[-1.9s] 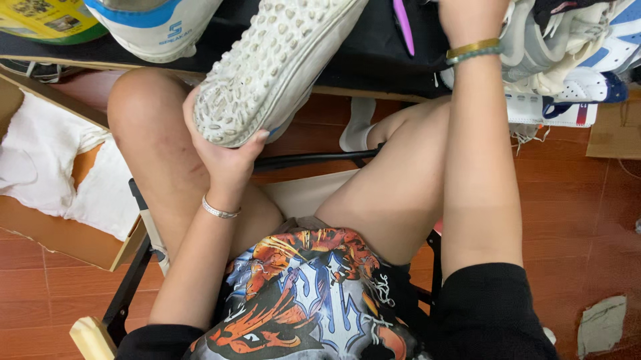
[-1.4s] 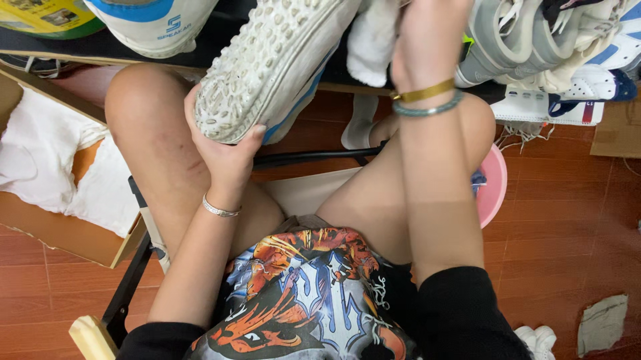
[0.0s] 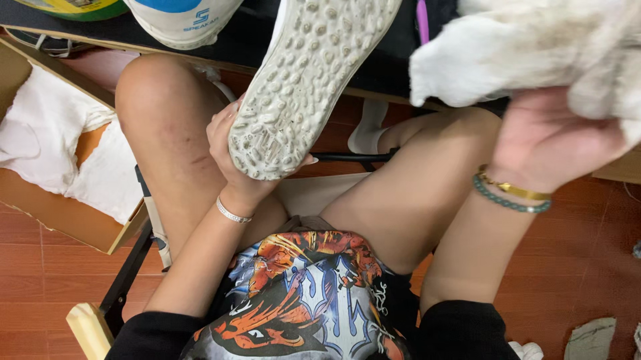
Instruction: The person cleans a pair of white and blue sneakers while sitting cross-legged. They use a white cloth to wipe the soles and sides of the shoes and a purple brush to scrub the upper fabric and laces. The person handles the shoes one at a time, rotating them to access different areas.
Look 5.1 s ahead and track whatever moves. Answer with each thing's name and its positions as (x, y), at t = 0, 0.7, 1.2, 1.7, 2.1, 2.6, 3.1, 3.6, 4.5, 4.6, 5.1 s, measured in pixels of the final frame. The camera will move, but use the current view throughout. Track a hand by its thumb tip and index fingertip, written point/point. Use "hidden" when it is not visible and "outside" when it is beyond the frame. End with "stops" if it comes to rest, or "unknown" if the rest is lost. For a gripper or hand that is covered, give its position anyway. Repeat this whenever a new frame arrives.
white and blue sneaker with studded sole: (306, 75) (336, 68) (338, 67) (334, 41) (330, 44) (339, 48) (341, 47) (339, 51) stops
long white cloth: (531, 55) (469, 50) (500, 24) outside outside outside outside outside outside outside outside
left hand: (314, 154)/(234, 115) (325, 144)/(248, 98) (229, 103)/(275, 78) (312, 143)/(228, 80) (310, 152)/(221, 85) (310, 149)/(239, 94) (309, 145)/(255, 100) (309, 142)/(259, 105) (313, 145)/(263, 106) (313, 142)/(263, 105) (309, 138)/(262, 104)
right hand: outside/(623, 42) outside outside outside outside outside outside outside outside outside outside

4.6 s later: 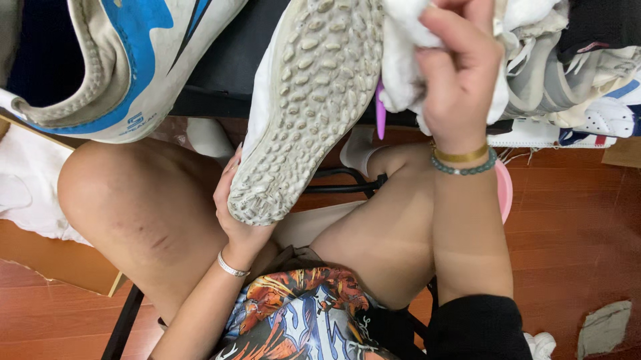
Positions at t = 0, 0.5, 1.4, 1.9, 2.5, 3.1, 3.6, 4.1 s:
white and blue sneaker with studded sole: (309, 105) (305, 104) (294, 114) (310, 105) (302, 103) (333, 59) (305, 104) (305, 98)
long white cloth: (411, 50) (404, 47) (460, 64) (428, 44) (481, 21) stops
small crumpled white rag: hidden hidden hidden hidden (350, 66) (275, 139) (326, 27) (347, 14)
left hand: (291, 189)/(235, 165) (288, 184)/(234, 165) (290, 191)/(233, 167) (288, 191)/(233, 161) (311, 183)/(247, 126) (313, 169)/(261, 108) (312, 171)/(244, 107) (311, 172)/(247, 116)
right hand: (426, 49)/(421, 19) (410, 34)/(398, 15) (344, 94)/(329, 62) (439, 65)/(468, 4) (353, 115)/(376, 41) (278, 182)/(268, 161) (355, 29)/(357, 11) (323, 36)/outside

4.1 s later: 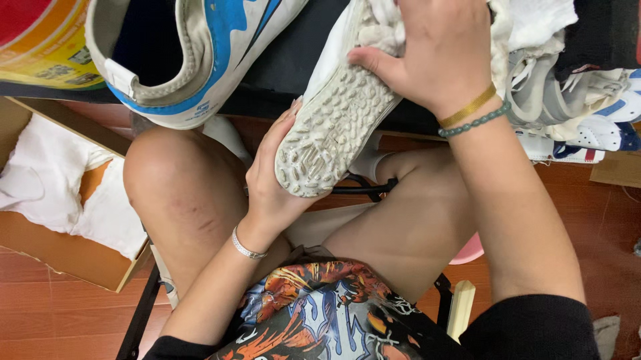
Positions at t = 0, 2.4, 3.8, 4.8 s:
white and blue sneaker with studded sole: (343, 100) (331, 116) (343, 116) (349, 124)
small crumpled white rag: (386, 28) (359, 51) (501, 61) hidden
left hand: (340, 169)/(292, 114) (335, 166)/(287, 124) (331, 168)/(284, 141) (340, 184)/(282, 165)
right hand: (363, 46)/(402, 8) (344, 58)/(354, 55) (481, 58)/(514, 29) (351, 194)/(344, 174)

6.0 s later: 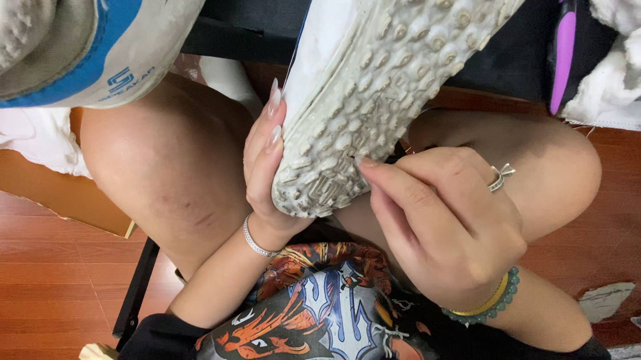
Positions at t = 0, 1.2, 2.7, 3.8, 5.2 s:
white and blue sneaker with studded sole: (376, 85) (378, 69) (355, 45) (342, 51) (370, 30)
long white cloth: (613, 75) (613, 75) outside outside hidden
left hand: (324, 151)/(275, 139) (342, 160)/(275, 135) (347, 147)/(259, 106) (339, 133)/(272, 69) (345, 142)/(262, 75)
right hand: (378, 176)/(374, 156) (410, 131)/(422, 120) (592, 60)/outside outside unknown

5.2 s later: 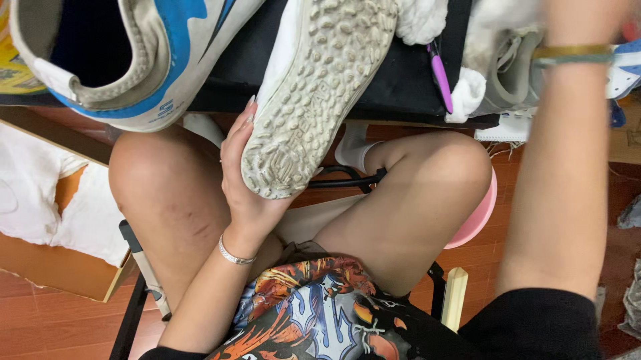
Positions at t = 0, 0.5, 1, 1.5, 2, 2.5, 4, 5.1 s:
white and blue sneaker with studded sole: (320, 85) (313, 84) (322, 61) (330, 48) (342, 61) (346, 67) (330, 81) (343, 167)
long white cloth: hidden (554, 135) (373, 147) (286, 127) (293, 124) (282, 156) (296, 154) (311, 250)
left hand: (316, 164)/(249, 120) (318, 163)/(247, 118) (306, 163)/(252, 122) (295, 165)/(265, 131) (297, 158)/(255, 126) (309, 175)/(258, 117) (260, 145)/(277, 136) (290, 246)/(292, 236)

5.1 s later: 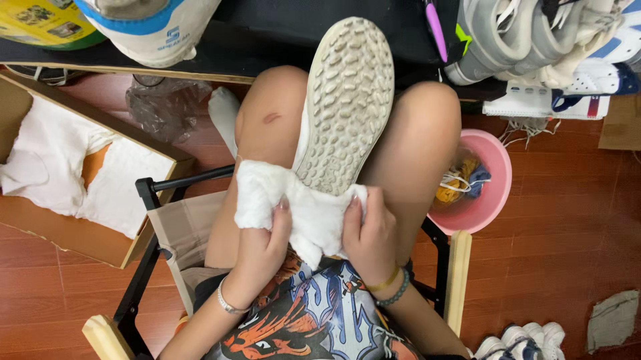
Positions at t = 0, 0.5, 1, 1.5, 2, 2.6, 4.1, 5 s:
white and blue sneaker with studded sole: (340, 125) (338, 127) (343, 134) (325, 128) (297, 135) (300, 123) stops
long white cloth: (306, 210) (304, 216) (307, 220) (291, 223) (278, 230) (279, 200) (252, 144) (266, 159)
left hand: (284, 205)/(288, 197) (287, 212)/(287, 206) (289, 214)/(289, 201) (271, 221)/(275, 210) (261, 226)/(265, 224) (229, 200)/(233, 193) (177, 148)/(175, 110) (179, 147)/(174, 138)
right hand: (353, 198)/(356, 196) (355, 200)/(357, 197) (358, 206)/(360, 204) (346, 209)/(349, 205) (326, 202)/(328, 196) (360, 157)/(378, 146) (341, 136)/(358, 124) (371, 128)/(392, 121)

